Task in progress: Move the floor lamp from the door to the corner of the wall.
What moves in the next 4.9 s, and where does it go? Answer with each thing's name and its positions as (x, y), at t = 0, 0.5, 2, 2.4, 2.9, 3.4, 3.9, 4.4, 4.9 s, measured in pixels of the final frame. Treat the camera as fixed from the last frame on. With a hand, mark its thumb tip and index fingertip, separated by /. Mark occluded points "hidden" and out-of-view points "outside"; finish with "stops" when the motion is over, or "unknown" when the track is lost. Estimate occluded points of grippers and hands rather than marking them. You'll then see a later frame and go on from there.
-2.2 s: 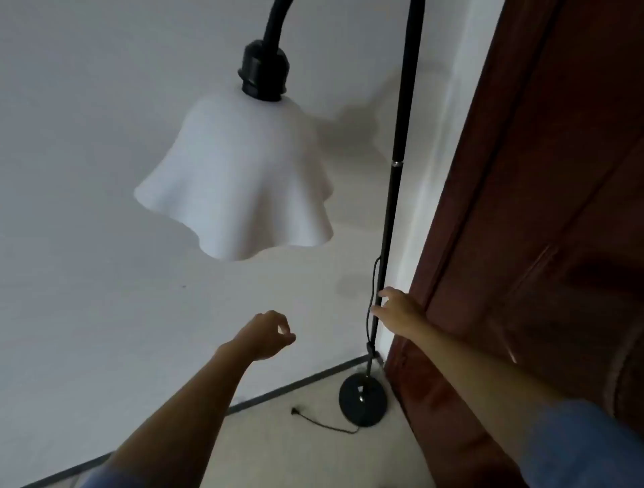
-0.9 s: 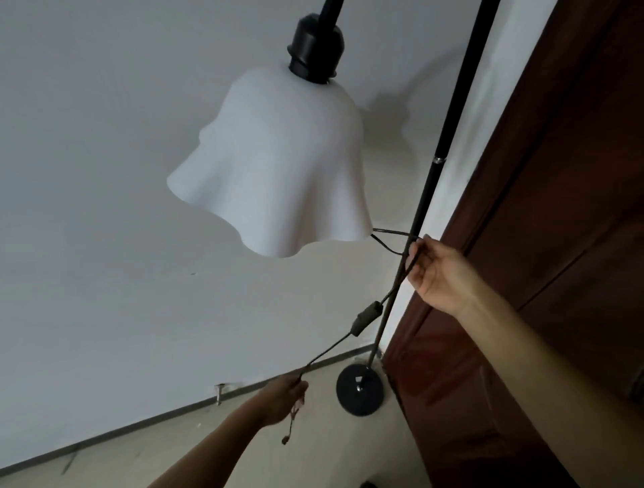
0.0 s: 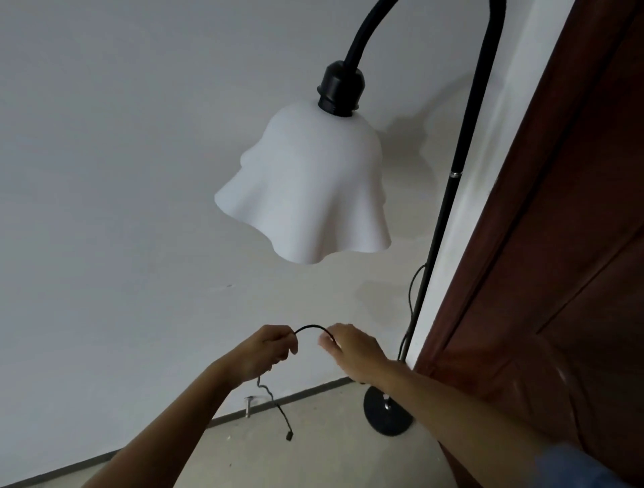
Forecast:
black floor lamp with white ruffled shade: (445, 211) (445, 211) (294, 238) (20, 308) outside outside hidden outside outside
black power cord with inline switch: (314, 326) (340, 324) (320, 441) outside outside outside hidden hidden hidden
left hand: (292, 340)/(294, 356) (250, 343)/(246, 364) (222, 457)/(226, 482) outside outside unknown
right hand: (322, 339)/(321, 341) (436, 324)/(428, 339) (311, 306)/(335, 313) (113, 390)/(135, 397) outside outside unknown

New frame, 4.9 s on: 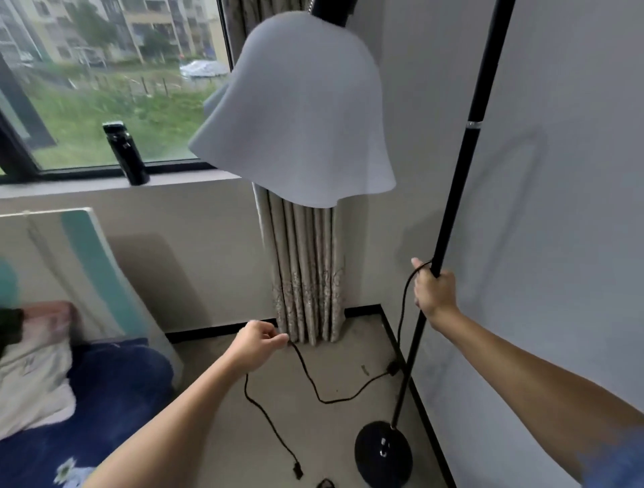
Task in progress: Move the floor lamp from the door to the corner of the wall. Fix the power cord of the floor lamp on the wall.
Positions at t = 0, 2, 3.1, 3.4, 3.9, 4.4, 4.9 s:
black floor lamp with white ruffled shade: (461, 176) (352, 269) stops
black power cord with inline switch: (332, 401) (315, 252) (381, 329) (396, 315) (417, 298) (401, 310) (413, 300)
left hand: (287, 337)/(275, 350) (307, 250)/(303, 251) (373, 339)/(373, 341) (383, 347)/(386, 349) (391, 341)/(393, 344) (387, 340)/(389, 342) (398, 308)/(401, 304)
right hand: (413, 262)/(431, 284) (375, 241)/(380, 244) (399, 371)/(400, 374) (405, 373)/(406, 377) (416, 353)/(416, 355) (403, 333)/(399, 333) (414, 329)/(410, 334)

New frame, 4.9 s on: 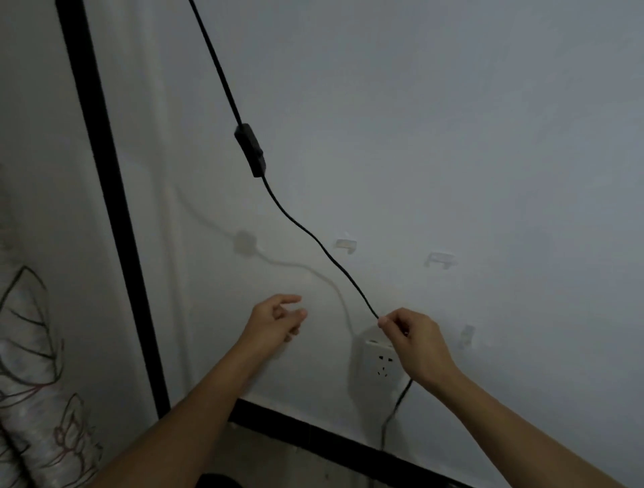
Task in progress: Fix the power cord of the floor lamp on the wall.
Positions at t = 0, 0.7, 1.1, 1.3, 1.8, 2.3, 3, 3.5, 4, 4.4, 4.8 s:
black power cord with inline switch: (332, 259) (325, 260) (324, 252) (323, 254) (320, 250) (336, 243) (342, 245) (382, 266) (396, 278) (376, 260) (379, 233)
left hand: (304, 311)/(303, 299) (302, 260)/(304, 263) (302, 261)/(304, 261) (299, 261)/(301, 262) (282, 259)/(284, 260) (326, 240)/(328, 246) (361, 258)/(362, 270) (375, 255)/(375, 261) (377, 257)/(376, 262) (406, 265)/(404, 266) (399, 248)/(398, 243)
right hand: (382, 317)/(382, 333) (362, 259)/(363, 264) (361, 239)/(362, 242) (360, 247)/(360, 252) (392, 286)/(385, 287) (380, 289)/(375, 285) (407, 296)/(404, 295) (453, 296)/(453, 295) (448, 249)/(450, 257) (444, 248)/(449, 257) (462, 255)/(464, 260)

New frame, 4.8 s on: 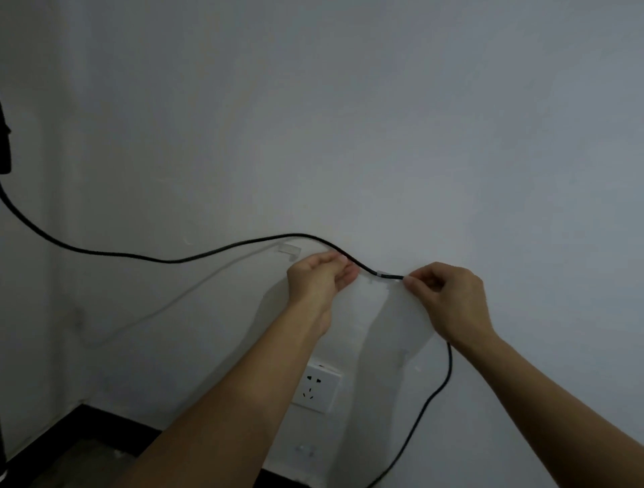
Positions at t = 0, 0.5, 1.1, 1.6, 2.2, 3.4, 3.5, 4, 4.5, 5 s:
black power cord with inline switch: (327, 242) (320, 253) (341, 273) (360, 274) (363, 275) (287, 250) (284, 248) (278, 253) (275, 254) (271, 245)
left hand: (346, 261)/(345, 256) (338, 269)/(335, 266) (366, 305)/(364, 313) (396, 320)/(390, 324) (407, 321)/(405, 322) (265, 247)/(271, 250) (263, 245)/(268, 248) (259, 256)/(259, 257) (256, 254)/(257, 255) (249, 241)/(248, 241)
right hand: (407, 277)/(408, 282) (399, 340)/(401, 345) (414, 377)/(430, 408) (413, 365)/(410, 389) (409, 370)/(399, 389) (321, 259)/(321, 250) (321, 247)/(319, 245) (312, 248)/(310, 247) (313, 250)/(312, 254) (304, 251)/(304, 252)

